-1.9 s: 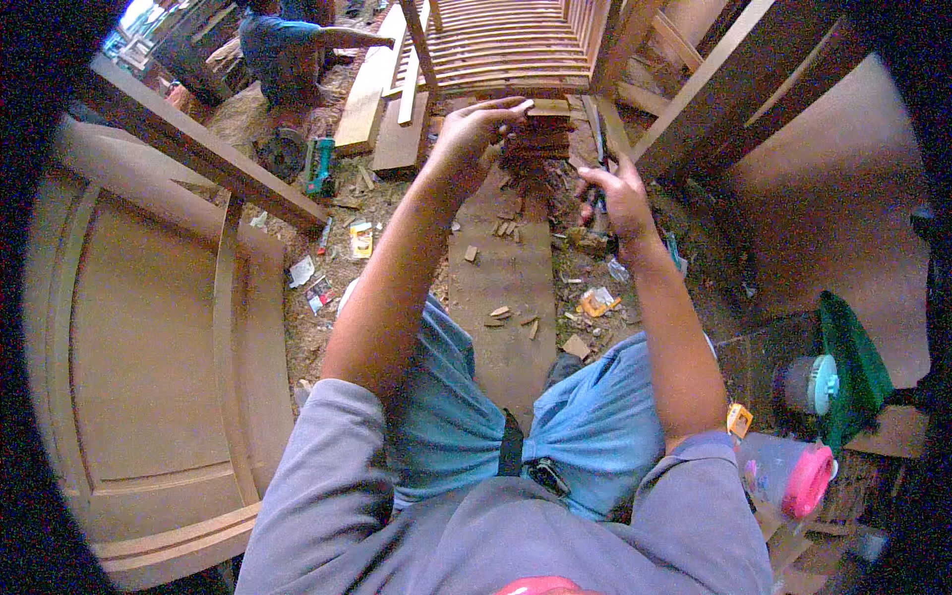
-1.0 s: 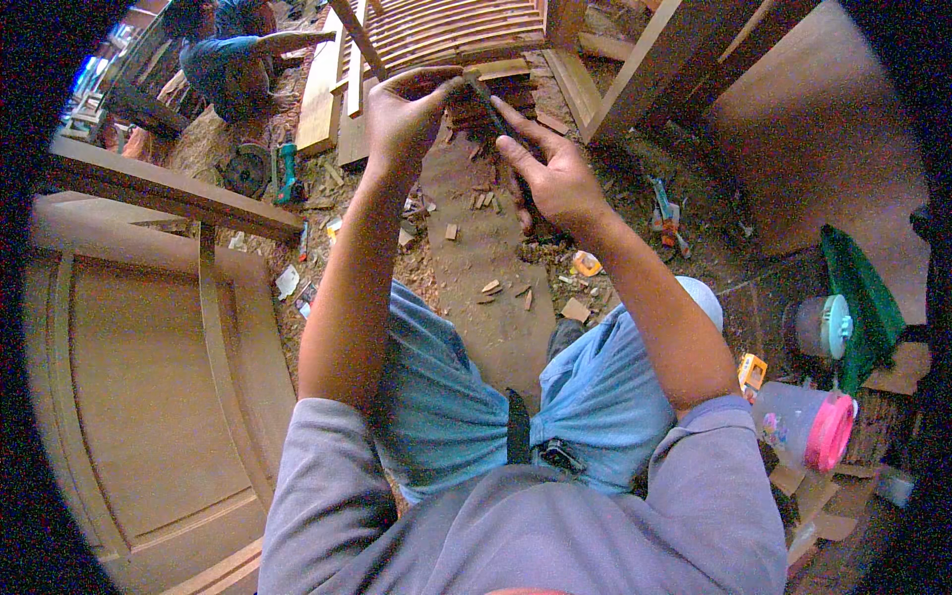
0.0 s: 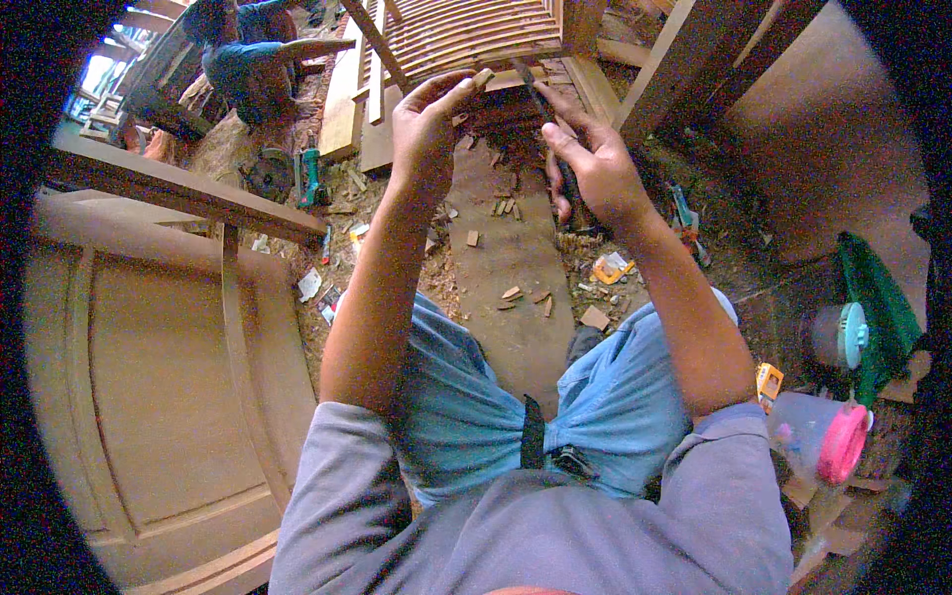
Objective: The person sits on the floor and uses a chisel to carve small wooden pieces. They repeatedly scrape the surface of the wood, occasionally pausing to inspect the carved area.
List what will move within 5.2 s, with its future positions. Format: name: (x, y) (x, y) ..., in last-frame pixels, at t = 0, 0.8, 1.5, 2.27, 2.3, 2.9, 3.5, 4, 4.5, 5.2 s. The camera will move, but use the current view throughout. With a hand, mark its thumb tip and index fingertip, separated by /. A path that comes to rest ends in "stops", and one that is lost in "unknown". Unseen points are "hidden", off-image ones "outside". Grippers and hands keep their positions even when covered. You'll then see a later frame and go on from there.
dark metal chisel: (555, 137) (536, 140) (601, 127) (537, 148) (537, 148) (542, 148) (536, 142) (536, 144) (530, 150) (548, 146)
small wooden piece: (482, 77) (489, 75) (526, 98) (488, 98) (489, 98) (493, 91) (483, 76) (484, 75) (482, 72) (471, 80)
left hand: (476, 78)/(476, 75) (490, 86)/(490, 80) (520, 113)/(519, 104) (488, 110)/(489, 97) (489, 112)/(492, 98) (493, 101)/(484, 87) (484, 85)/(480, 74) (483, 81)/(489, 75) (482, 83)/(482, 76) (470, 83)/(474, 83)
right hand: (547, 131)/(538, 94) (527, 138)/(513, 91) (603, 81)/(589, 80) (526, 151)/(515, 113) (526, 151)/(516, 114) (528, 154)/(520, 116) (524, 151)/(513, 110) (526, 151)/(514, 110) (517, 141)/(506, 107) (538, 133)/(529, 98)

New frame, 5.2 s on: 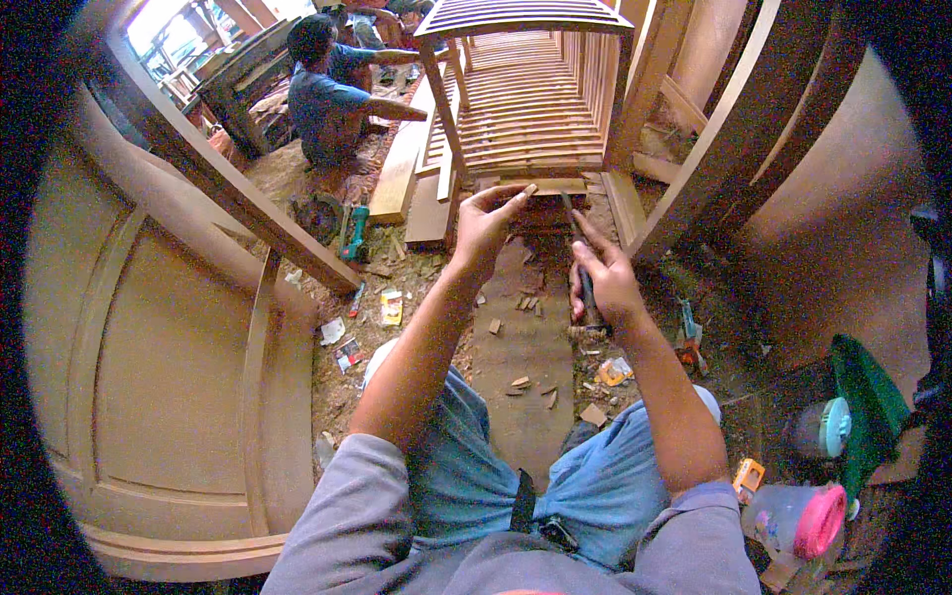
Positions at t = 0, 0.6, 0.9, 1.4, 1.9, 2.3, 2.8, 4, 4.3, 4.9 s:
dark metal chisel: (580, 256) (563, 261) (557, 258) (579, 260) (564, 266) (563, 251) (645, 243) (568, 264) (566, 265) (666, 241)
small wooden piece: (530, 189) (538, 202) (551, 200) (544, 201) (527, 196) (538, 184) (542, 204) (533, 199) (534, 202) (572, 214)
left hand: (529, 192)/(531, 191) (537, 207)/(537, 201) (547, 209)/(547, 199) (542, 206)/(542, 203) (521, 201)/(522, 196) (533, 194)/(539, 186) (545, 210)/(546, 204) (533, 203)/(526, 198) (533, 207)/(526, 205) (572, 218)/(565, 213)
right hand: (574, 244)/(572, 212) (555, 256)/(552, 225) (550, 250)/(552, 227) (573, 241)/(563, 216) (559, 258)/(552, 228) (560, 248)/(559, 217) (648, 216)/(645, 198) (564, 254)/(554, 225) (563, 256)/(552, 230) (672, 211)/(664, 208)

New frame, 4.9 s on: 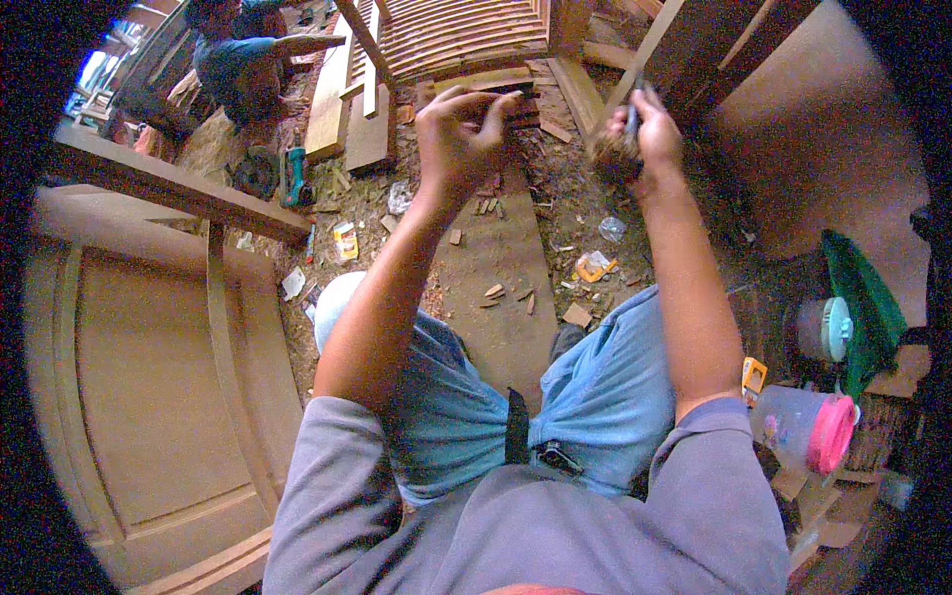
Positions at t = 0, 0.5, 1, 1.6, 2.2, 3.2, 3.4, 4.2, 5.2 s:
dark metal chisel: (632, 119) (519, 141) (595, 119) (519, 142) (601, 112) (514, 154) (552, 146) (532, 152) (500, 186)
small wooden piece: (513, 95) (462, 77) (493, 100) (453, 73) (500, 113) (457, 91) (487, 111) (460, 93) (449, 94)
left hand: (513, 100)/(504, 96) (457, 83)/(467, 89) (494, 107)/(489, 109) (448, 79)/(458, 87) (505, 116)/(491, 116) (460, 95)/(457, 103) (484, 112)/(475, 112) (456, 101)/(449, 91) (444, 99)/(443, 93)
right hand: (635, 85)/(626, 83) (509, 138)/(497, 103) (602, 82)/(592, 84) (504, 136)/(491, 96) (606, 81)/(592, 79) (503, 154)/(495, 122) (545, 99)/(540, 90) (518, 139)/(515, 106) (479, 179)/(481, 139)

